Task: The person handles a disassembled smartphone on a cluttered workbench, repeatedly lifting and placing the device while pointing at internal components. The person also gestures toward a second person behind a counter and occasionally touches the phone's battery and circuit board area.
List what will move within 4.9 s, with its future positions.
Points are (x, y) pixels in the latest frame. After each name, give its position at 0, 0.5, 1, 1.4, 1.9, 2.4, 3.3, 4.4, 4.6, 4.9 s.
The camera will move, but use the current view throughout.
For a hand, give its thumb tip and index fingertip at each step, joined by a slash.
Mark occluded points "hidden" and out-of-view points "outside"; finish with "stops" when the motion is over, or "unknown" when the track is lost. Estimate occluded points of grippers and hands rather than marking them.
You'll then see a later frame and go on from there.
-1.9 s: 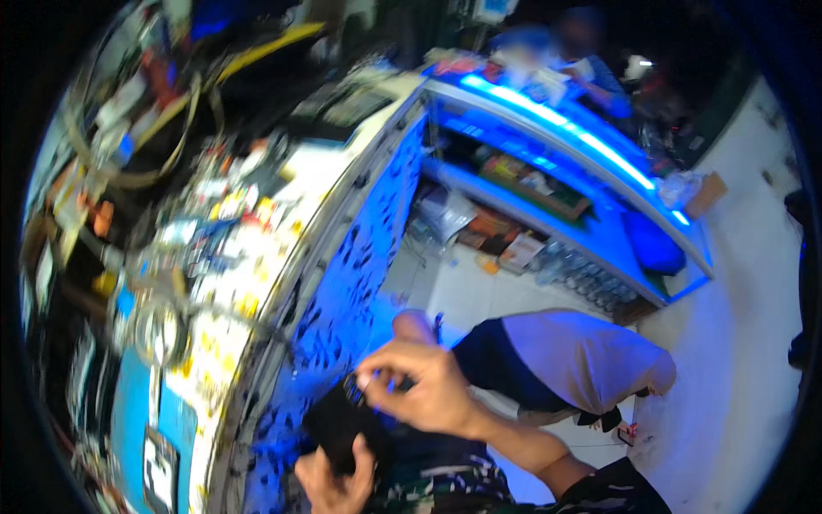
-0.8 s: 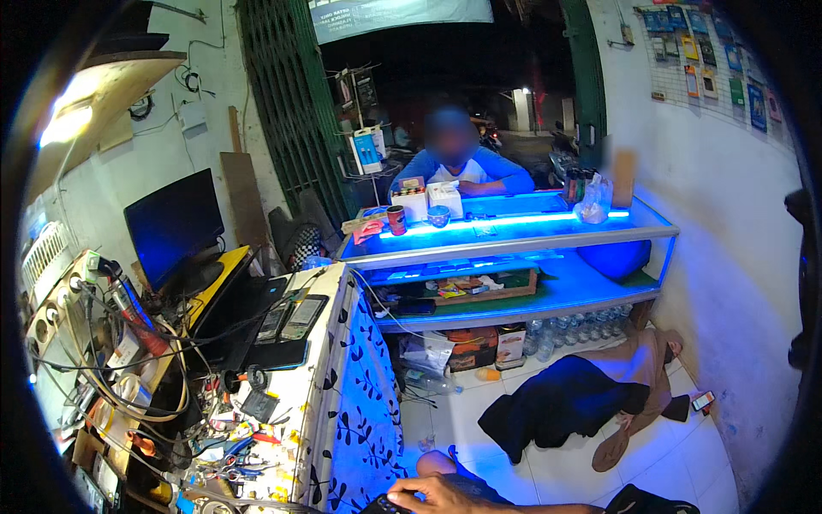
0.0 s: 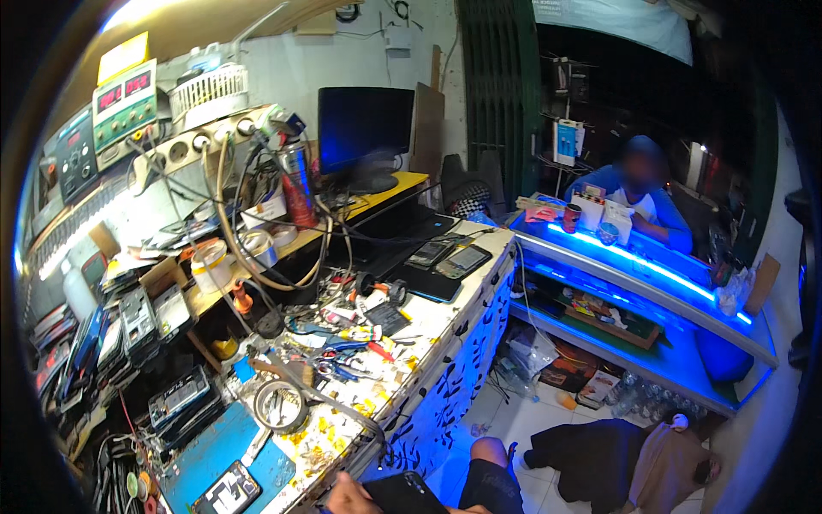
black phone back cover: (406, 496) (407, 493) (389, 491) hidden hidden hidden (415, 482) (483, 464) (488, 467) (483, 471)
left hand: (336, 473)/(354, 501) (395, 483)/(401, 480) (406, 493)/(403, 495) (386, 494)/(383, 486) outside/(381, 485) (397, 503)/(390, 500) (409, 513)/(403, 507) outside outside outside
right hand: outside outside outside outside outside outside/(424, 511) outside/(432, 503) (465, 489)/(454, 460) (464, 492)/(455, 465) (454, 504)/(457, 470)

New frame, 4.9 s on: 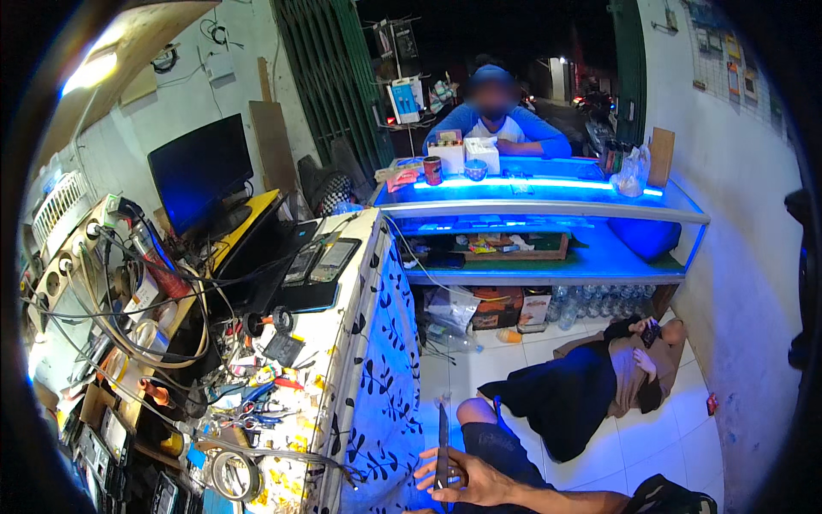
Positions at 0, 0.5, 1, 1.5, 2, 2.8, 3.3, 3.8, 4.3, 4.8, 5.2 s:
black phone back cover: (443, 452) (422, 468) (438, 441) (487, 378) (431, 474) (431, 467) (432, 458) (432, 448) (387, 505) outside (385, 508)
left hand: outside outside outside outside (436, 500)/(439, 513) (411, 498)/(412, 493) (407, 494)/(415, 497) (395, 497)/(402, 495) outside/(358, 495) outside/(338, 496) (379, 492)/(416, 504)
right hand: (433, 495)/(420, 461) (426, 510)/(406, 481) (440, 474)/(406, 444) (510, 415)/(423, 369) outside/(396, 461) (442, 508)/(400, 488) outside/(394, 490) (439, 510)/(402, 479) outside/(395, 499) outside (421, 500)/(422, 510)

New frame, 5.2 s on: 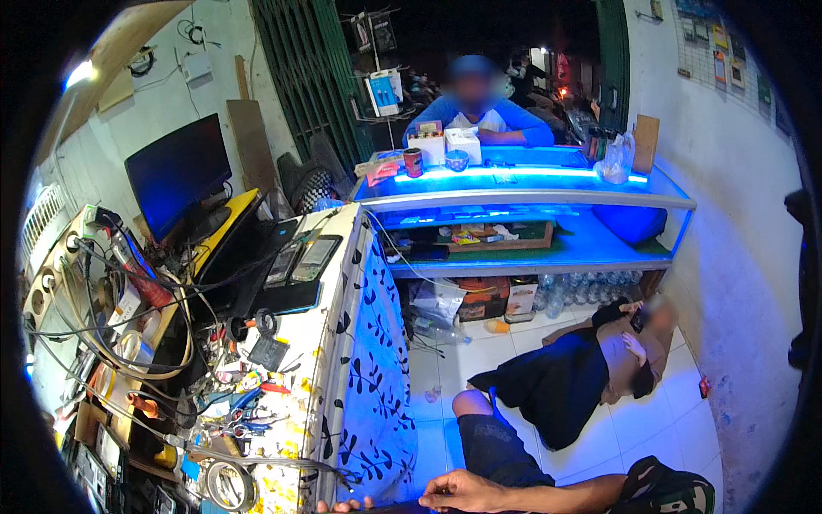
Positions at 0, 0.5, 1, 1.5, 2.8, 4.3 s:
black phone back cover: (383, 510) (361, 505) (335, 496) (317, 499) (383, 504) (343, 471)
left hand: (375, 494)/(413, 506) outside/(336, 507) (306, 504)/(315, 449) outside/(275, 472) outside/(337, 494) (379, 501)/(367, 487)
right hand: (418, 500)/(420, 509) (417, 507)/(412, 511) (417, 504)/(411, 485) (390, 497)/(381, 492) (399, 513)/(387, 504) (407, 486)/(408, 480)

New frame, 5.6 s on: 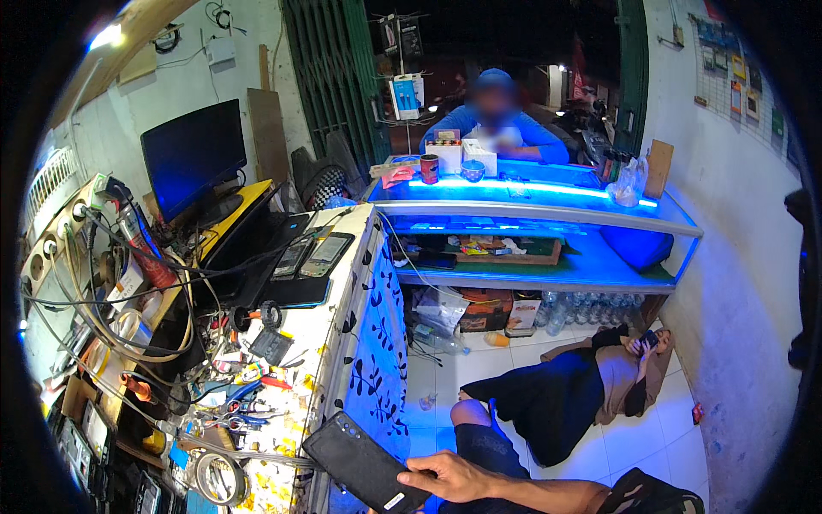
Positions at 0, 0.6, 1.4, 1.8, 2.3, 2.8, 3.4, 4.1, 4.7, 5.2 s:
black phone back cover: (365, 465) (417, 468) (432, 337) (427, 380) (408, 392) (399, 430) (463, 409) (471, 430) (497, 418) (426, 471)
left hand: outside/(373, 498) outside/(399, 495) outside/(217, 450) outside/(307, 445) (362, 497)/(336, 415) (362, 502)/(333, 437) outside/(322, 456) (393, 493)/(310, 421) (435, 487)/(366, 420) (443, 486)/(408, 439)
right hand: (400, 479)/(417, 479) (437, 507)/(388, 454) (461, 394)/(412, 368) (446, 396)/(407, 392) (411, 407)/(384, 404) (403, 448)/(385, 441) (450, 453)/(413, 397) (443, 481)/(425, 440) (485, 466)/(473, 434) (432, 511)/(425, 474)

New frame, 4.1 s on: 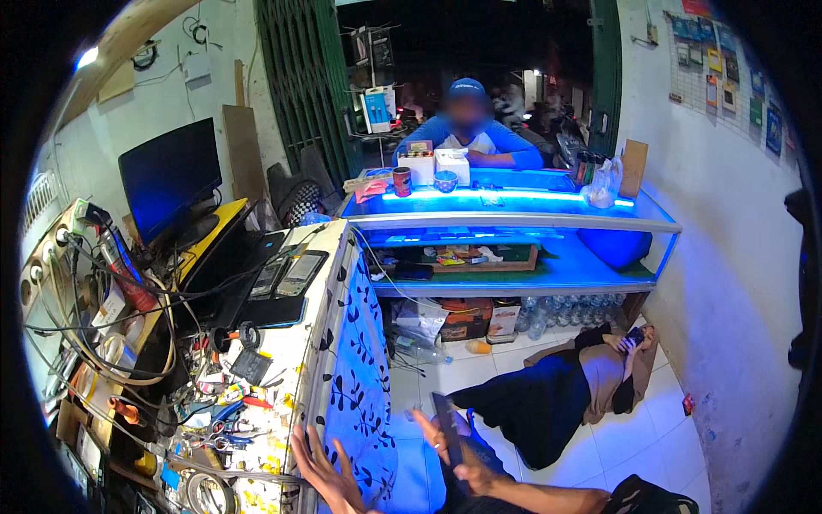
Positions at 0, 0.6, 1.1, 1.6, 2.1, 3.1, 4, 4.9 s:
black phone back cover: (451, 441) (476, 428) (411, 483) (349, 477) (364, 494) hidden hidden hidden
left hand: (374, 506)/(291, 439) (417, 498)/(347, 435) (427, 497)/(391, 452) (318, 483)/(332, 438) (335, 499)/(346, 446) outside/(330, 501) outside/(370, 502) outside/(350, 513)
right hand: (426, 492)/(407, 452) (467, 476)/(454, 444) outside/(410, 485) (567, 435)/(454, 435) (625, 352)/(591, 442) (525, 253)/(469, 243) (414, 488)/(401, 452) (405, 501)/(398, 467)

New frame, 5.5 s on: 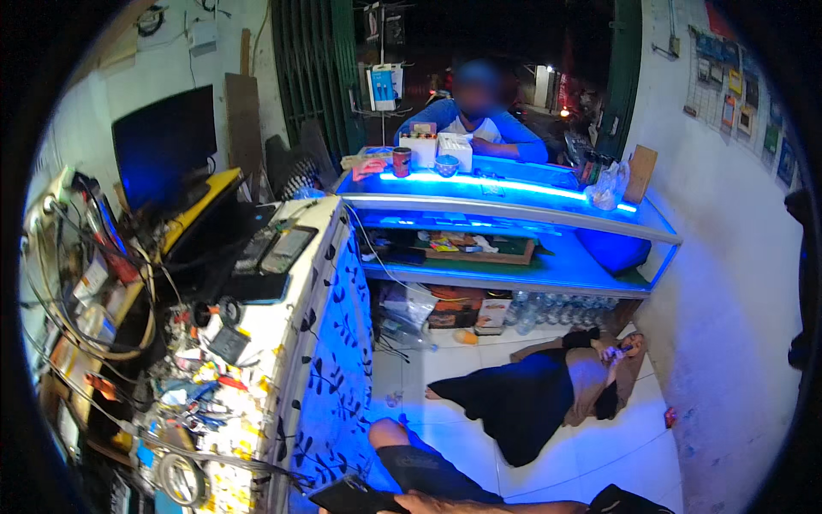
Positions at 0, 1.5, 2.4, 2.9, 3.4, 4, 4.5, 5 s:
black phone back cover: (353, 497) (323, 488) outside hidden hidden hidden hidden outside
left hand: outside/(338, 495) outside/(337, 511) outside/(338, 506) outside outside unknown
right hand: outside/(372, 503) (377, 490)/(370, 488) outside outside outside outside outside outside

